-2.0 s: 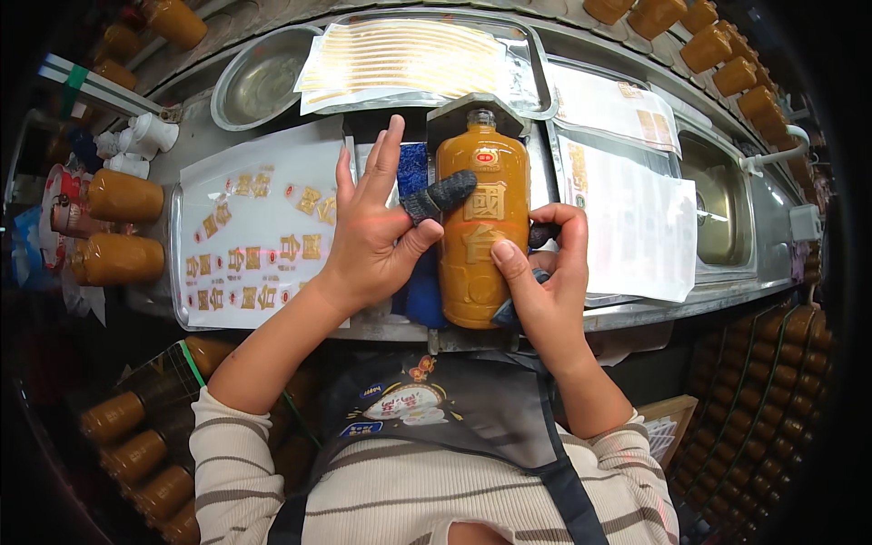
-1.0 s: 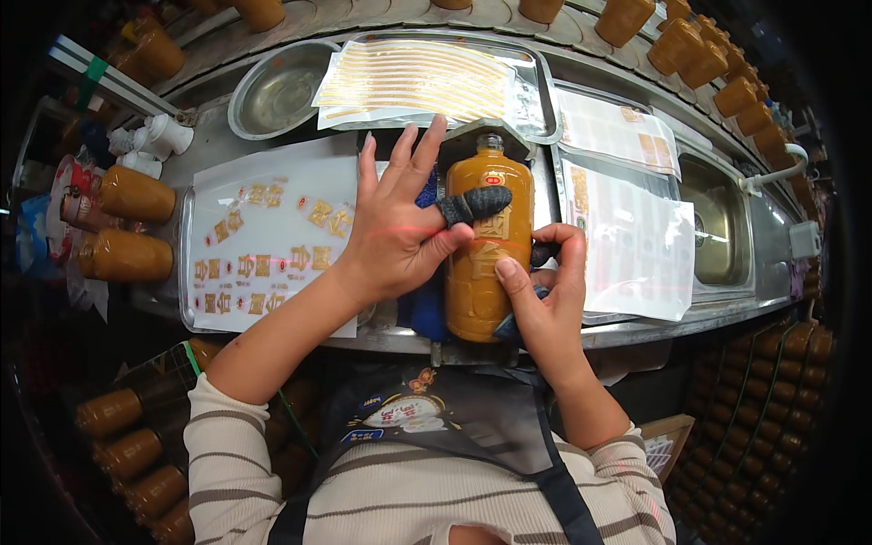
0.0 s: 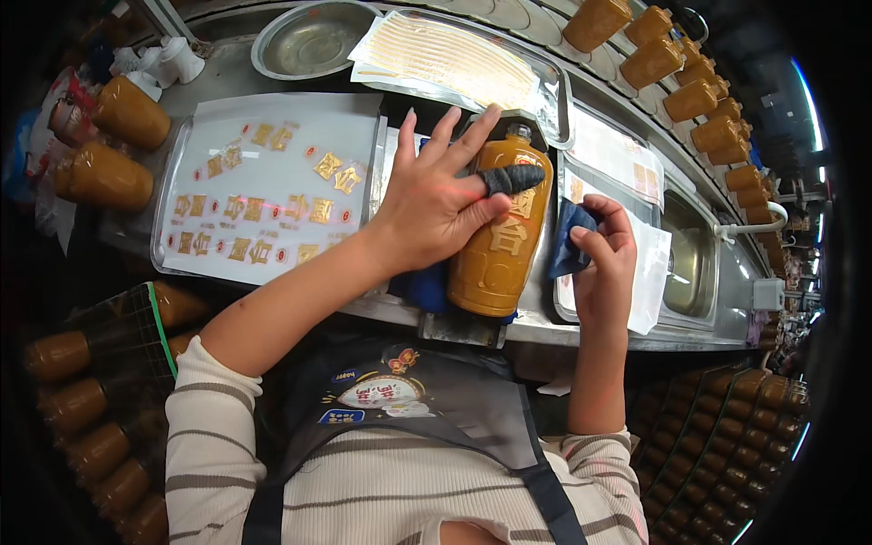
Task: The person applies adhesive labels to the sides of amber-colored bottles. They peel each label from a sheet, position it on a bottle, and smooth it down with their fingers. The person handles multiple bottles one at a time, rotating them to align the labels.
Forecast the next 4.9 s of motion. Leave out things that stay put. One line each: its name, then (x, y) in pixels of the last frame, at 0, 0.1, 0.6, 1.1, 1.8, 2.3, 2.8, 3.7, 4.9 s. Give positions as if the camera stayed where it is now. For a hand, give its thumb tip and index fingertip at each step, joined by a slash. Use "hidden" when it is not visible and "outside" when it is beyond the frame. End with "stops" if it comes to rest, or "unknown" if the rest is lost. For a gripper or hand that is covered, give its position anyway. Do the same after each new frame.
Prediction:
dark blue squeegee card: (570, 240) (565, 230) (507, 204) (542, 288) (545, 262) (546, 270) (528, 301) (535, 300) (576, 293)
left hand: (508, 210)/(477, 195) (512, 188)/(483, 178) (471, 219)/(458, 172) (493, 233)/(479, 188) (488, 217)/(473, 189) (488, 261)/(489, 230) (500, 212)/(485, 199) (469, 183)/(457, 159) (532, 153)/(498, 142)
right hand: (580, 223)/(586, 199) (566, 216)/(591, 182) (511, 238)/(498, 224) (534, 285)/(554, 269) (547, 247)/(565, 244) (562, 251)/(559, 249) (504, 278)/(516, 261) (543, 244)/(557, 226) (581, 244)/(570, 264)

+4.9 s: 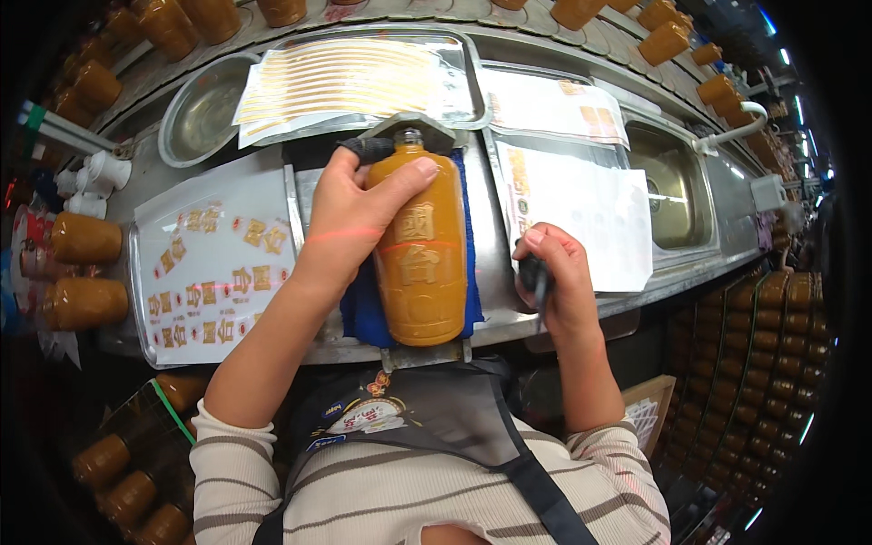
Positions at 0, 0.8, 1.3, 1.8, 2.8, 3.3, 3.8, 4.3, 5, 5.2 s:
dark blue squeegee card: (537, 286) (614, 214) (626, 203) (595, 375) (511, 334) (508, 332) (503, 334) (491, 337) stops
clear label strip with green emblem: (520, 195) (547, 171) (566, 165) (466, 362) (424, 301) stops
left hand: (430, 160)/(400, 154) (269, 235)/(304, 221) (351, 248)/(351, 213) (414, 362)/(409, 327) (381, 287)/(365, 267) (383, 287)/(366, 267) (387, 289)/(356, 223) (408, 294)/(376, 222) stops
right hand: (529, 231)/(523, 255) (581, 190)/(587, 165) (593, 159)/(600, 159) (553, 320)/(560, 310) (478, 284)/(483, 281) (475, 282)/(479, 279) (483, 272)/(490, 244) (460, 279)/(470, 240) stops

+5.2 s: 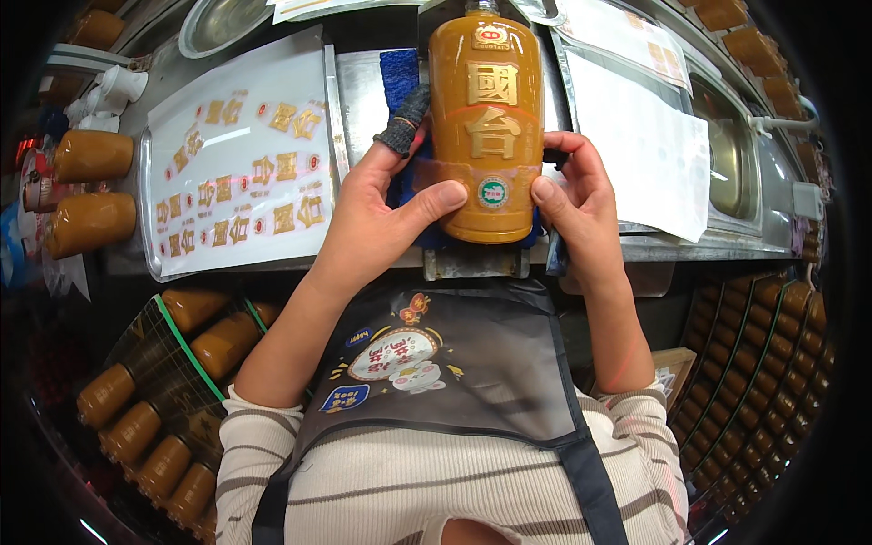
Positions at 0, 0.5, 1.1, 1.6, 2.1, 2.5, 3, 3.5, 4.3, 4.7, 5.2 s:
dark blue squeegee card: (557, 251) (557, 248) (557, 251) (590, 207) (569, 215) (581, 198) (549, 221) (523, 250) (554, 272) (527, 272) (531, 275)
clear label strip with green emblem: (490, 191) (495, 190) (493, 189) (493, 188) (491, 187) (503, 186) (506, 177) (502, 176) (484, 186) stops
left hand: (468, 189)/(434, 109) (452, 178)/(428, 109) (465, 196)/(435, 113) (484, 198)/(442, 115) (485, 194)/(446, 112) (467, 197)/(427, 123) (471, 269)/(436, 276) (462, 265)/(434, 263) (472, 223)/(432, 131) (460, 215)/(430, 127) (465, 213)/(429, 122)
right hand: (531, 178)/(540, 137) (533, 178)/(539, 138) (530, 181)/(538, 139) (610, 158)/(601, 143) (561, 206)/(585, 181) (558, 192)/(576, 162) (547, 238)/(528, 205) (515, 252)/(522, 230) (555, 228)/(552, 231) (514, 213)/(532, 220) (518, 209)/(534, 219)

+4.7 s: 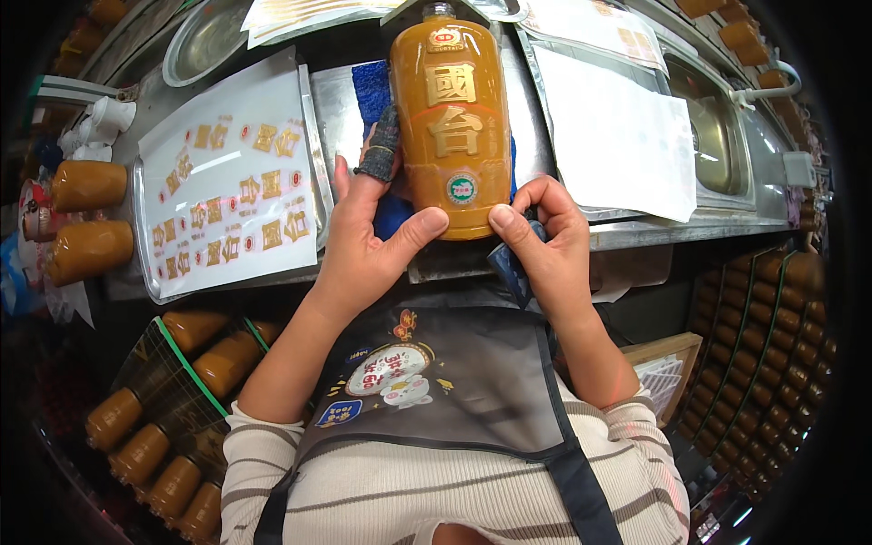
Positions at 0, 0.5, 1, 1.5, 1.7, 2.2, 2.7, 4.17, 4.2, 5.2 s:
dark blue squeegee card: (511, 267) (515, 270) (522, 251) (521, 248) (521, 247) (528, 249) (558, 235) (553, 201) (555, 209) (509, 270)
left hand: (439, 217)/(403, 134) (443, 215)/(402, 130) (491, 212)/(431, 151) (491, 206)/(431, 167) (489, 203)/(431, 159) (456, 223)/(404, 145) (443, 222)/(391, 132) (450, 243)/(403, 143) (451, 240)/(411, 148) (466, 185)/(422, 116)
right hand: (491, 209)/(511, 216) (495, 205)/(513, 214) (501, 179)/(515, 194) (505, 174)/(506, 188) (504, 172)/(506, 186) (522, 226)/(537, 210) (562, 211)/(578, 195) (544, 184)/(553, 170) (552, 187)/(559, 171) (513, 261)/(498, 184)

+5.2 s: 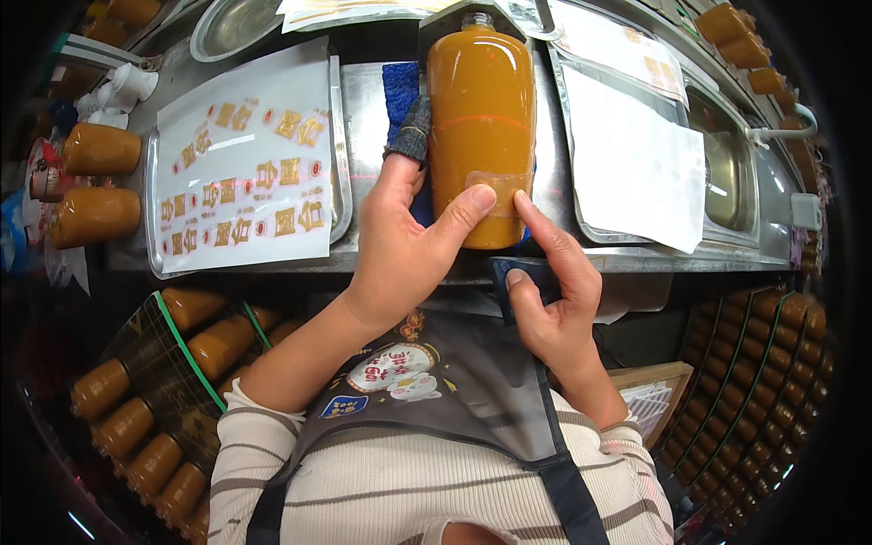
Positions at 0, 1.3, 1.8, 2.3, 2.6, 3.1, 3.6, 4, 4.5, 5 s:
dark blue squeegee card: (522, 283) (444, 214) (530, 262) (575, 188) (520, 242) (566, 221) (571, 211) (536, 275) (545, 273) (550, 249)
clear label strip with green emblem: (496, 191) (499, 183) (492, 191) (491, 192) (490, 194) (482, 199) (475, 194) (484, 194) (485, 193) (475, 194)
left hand: (492, 195)/(453, 123) (436, 167)/(453, 128) (479, 269)/(484, 228) (506, 236)/(513, 144) (482, 248)/(451, 138) (469, 245)/(440, 144) (487, 258)/(439, 135) (489, 198)/(442, 133) (490, 197)/(443, 137) (487, 243)/(425, 131)
right hand: (526, 274)/(521, 199) (459, 245)/(446, 219) (532, 258)/(532, 247) (573, 173)/(586, 162) (507, 239)/(520, 214) (559, 201)/(571, 188) (581, 188)/(583, 176) (511, 202)/(527, 187) (519, 185)/(525, 189) (555, 177)/(546, 177)

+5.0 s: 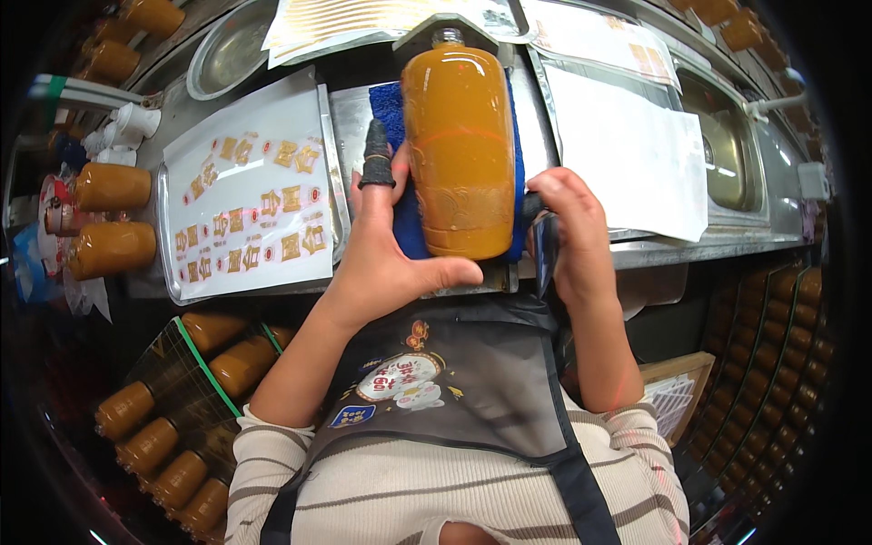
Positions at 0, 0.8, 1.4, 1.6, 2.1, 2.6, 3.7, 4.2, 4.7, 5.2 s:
dark blue squeegee card: (544, 253) (506, 231) (552, 206) (552, 205) (518, 218) (556, 248) (473, 289) (481, 288) (568, 234) (575, 202)
clear label strip with green emblem: (463, 207) (442, 209) (464, 211) (464, 210) (470, 209) (456, 200) (498, 205) hidden hidden hidden
left hand: (477, 254)/(412, 150) (466, 254)/(423, 156) (461, 257)/(425, 173) (465, 255)/(426, 160) (444, 248)/(458, 199) (466, 261)/(484, 206) (470, 247)/(483, 172) (473, 252)/(470, 156) (282, 41)/(251, 55) (263, 49)/(251, 47)
right hand: (542, 182)/(535, 183) (504, 221)/(523, 198) (545, 193)/(565, 177) (537, 190)/(561, 173) (519, 247)/(518, 222) (536, 251)/(554, 230) (483, 304)/(473, 297) (489, 302)/(480, 294) (560, 232)/(581, 210) (580, 188)/(593, 157)

